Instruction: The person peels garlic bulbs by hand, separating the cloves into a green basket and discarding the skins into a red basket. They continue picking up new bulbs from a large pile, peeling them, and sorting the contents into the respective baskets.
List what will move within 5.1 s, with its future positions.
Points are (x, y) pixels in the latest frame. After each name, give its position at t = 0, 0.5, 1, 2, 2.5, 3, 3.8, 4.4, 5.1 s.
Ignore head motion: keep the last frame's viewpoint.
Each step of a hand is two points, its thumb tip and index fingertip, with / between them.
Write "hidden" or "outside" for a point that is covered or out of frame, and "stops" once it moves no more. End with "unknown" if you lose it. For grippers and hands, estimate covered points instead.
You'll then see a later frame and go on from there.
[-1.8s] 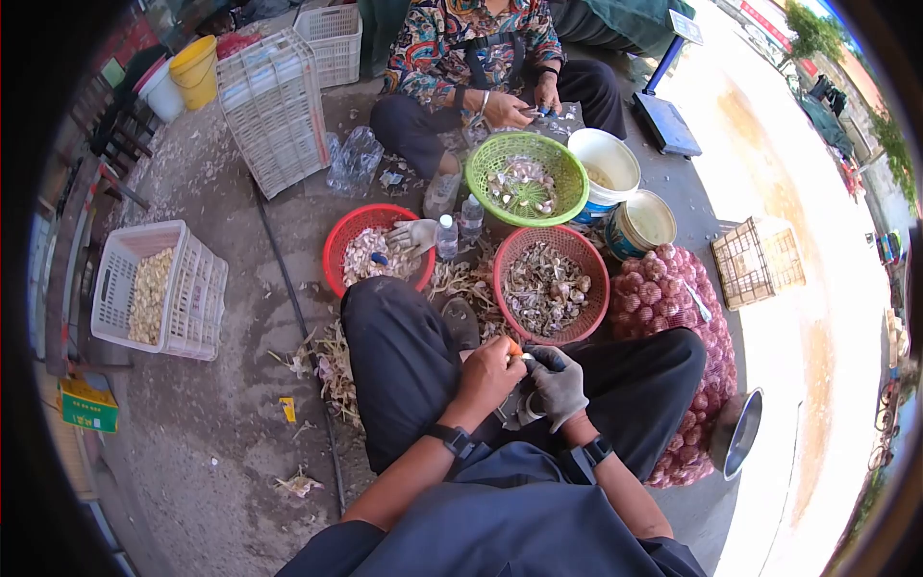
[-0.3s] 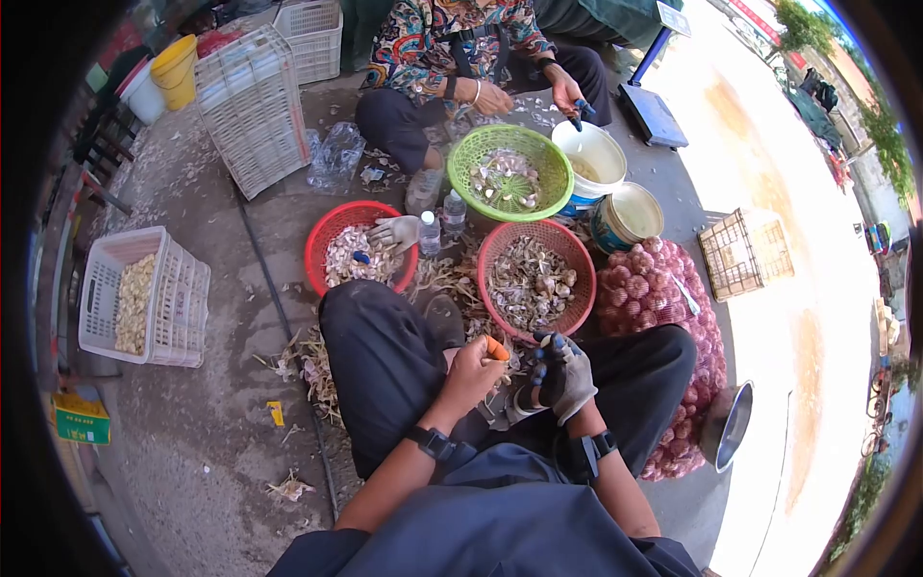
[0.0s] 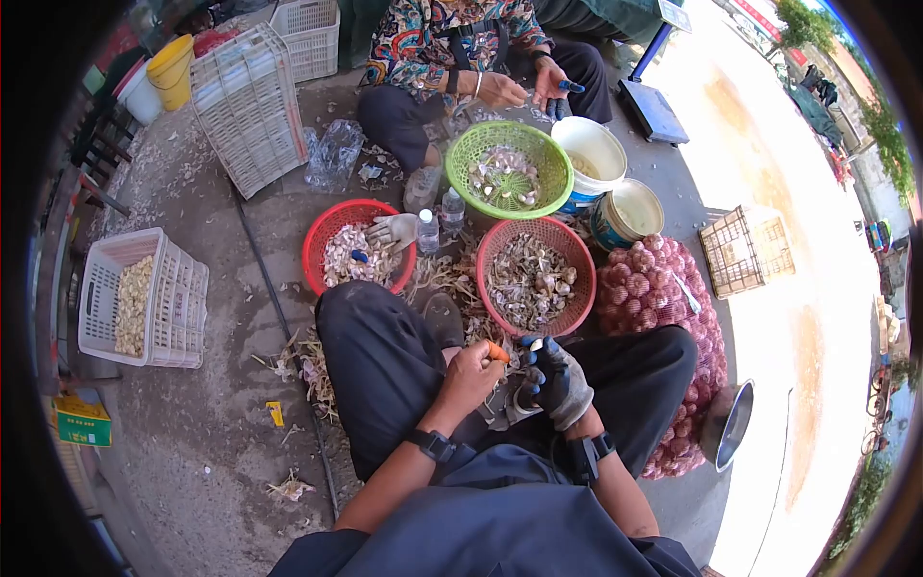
peeled garlic clove: (537, 345) (648, 223) hidden hidden hidden hidden hidden hidden hidden
piece of garlic bulb: (487, 364) (488, 351) (493, 345) (492, 356) (493, 350) (493, 347) (499, 345) (510, 348) (512, 348)
left hand: (498, 365)/(502, 362) (495, 358)/(494, 338) (500, 356)/(490, 319) (499, 354)/(499, 345) (491, 343)/(491, 352) (488, 340)/(487, 348) (486, 335)/(488, 345) (507, 352)/(507, 342) (502, 353)/(502, 343)
right hand: (551, 342)/(528, 342) (659, 230)/(652, 220) (513, 341)/(506, 327) (506, 353)/(506, 339) (500, 353)/(498, 342) (503, 341)/(496, 341) (515, 337)/(499, 335) (520, 343)/(513, 344) (511, 354)/(510, 341)

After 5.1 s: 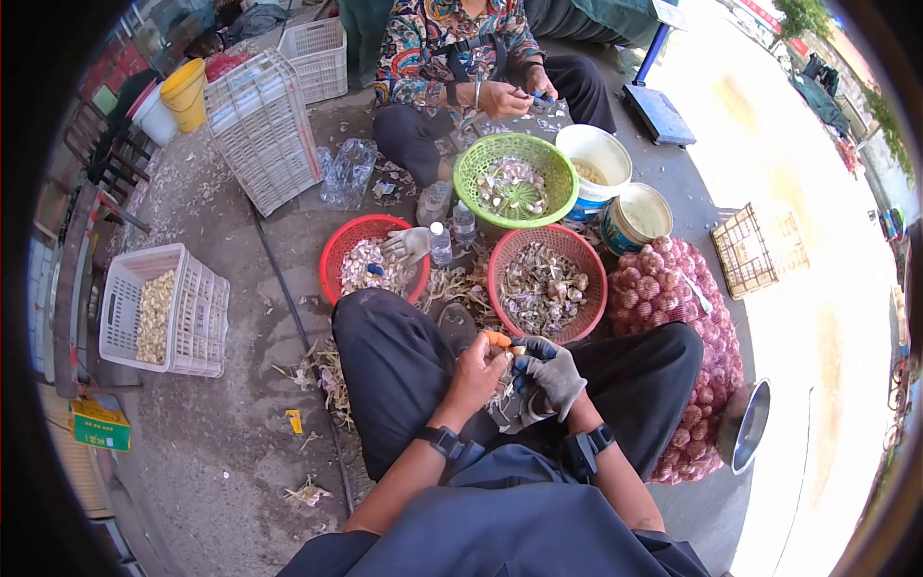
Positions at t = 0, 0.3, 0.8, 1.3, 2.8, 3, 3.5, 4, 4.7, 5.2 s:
piece of garlic bulb: (518, 351) (517, 353) (554, 302) hidden hidden hidden hidden hidden hidden hidden
garlic clove with papery skin: hidden hidden hidden hidden (546, 331) (541, 343) (528, 353) (535, 359) (534, 366) (537, 368)
left hand: (508, 355)/(508, 346) (506, 358)/(507, 352) (501, 354)/(502, 347) (320, 359)/(310, 347) (542, 317)/(535, 326) (530, 336)/(530, 348) (519, 347)/(517, 351) (533, 359)/(527, 354) (534, 368)/(527, 368) (537, 372)/(529, 371)
right hand: (516, 356)/(515, 344) (516, 362)/(514, 353) (559, 304)/(555, 296) (600, 232)/(605, 226) (553, 336)/(551, 338) (551, 347)/(546, 344) (546, 357)/(541, 348) (536, 363)/(533, 354) (539, 369)/(536, 362) (544, 364)/(537, 364)

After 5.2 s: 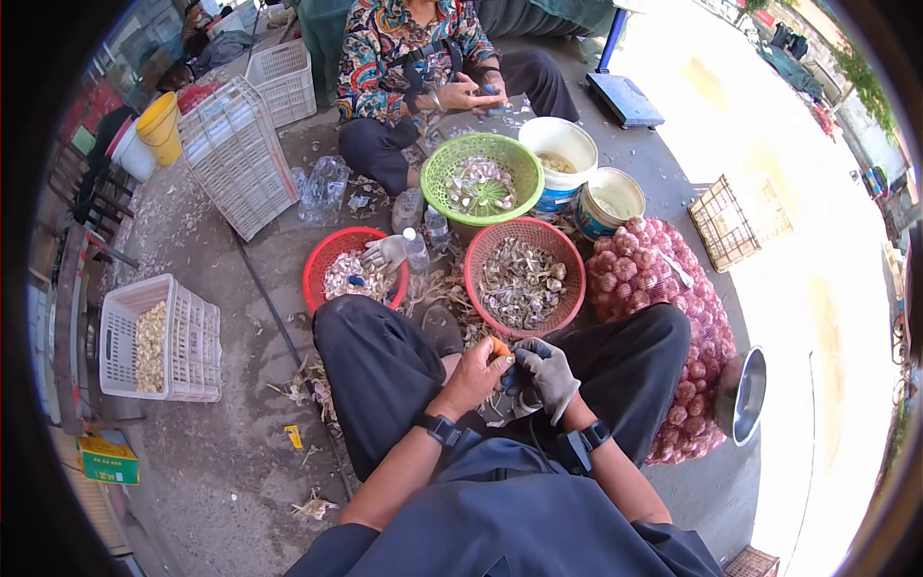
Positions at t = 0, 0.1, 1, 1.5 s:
left hand: (512, 360)/(504, 360) (509, 355)/(504, 354) (497, 347)/(500, 341) (500, 355)/(500, 348)

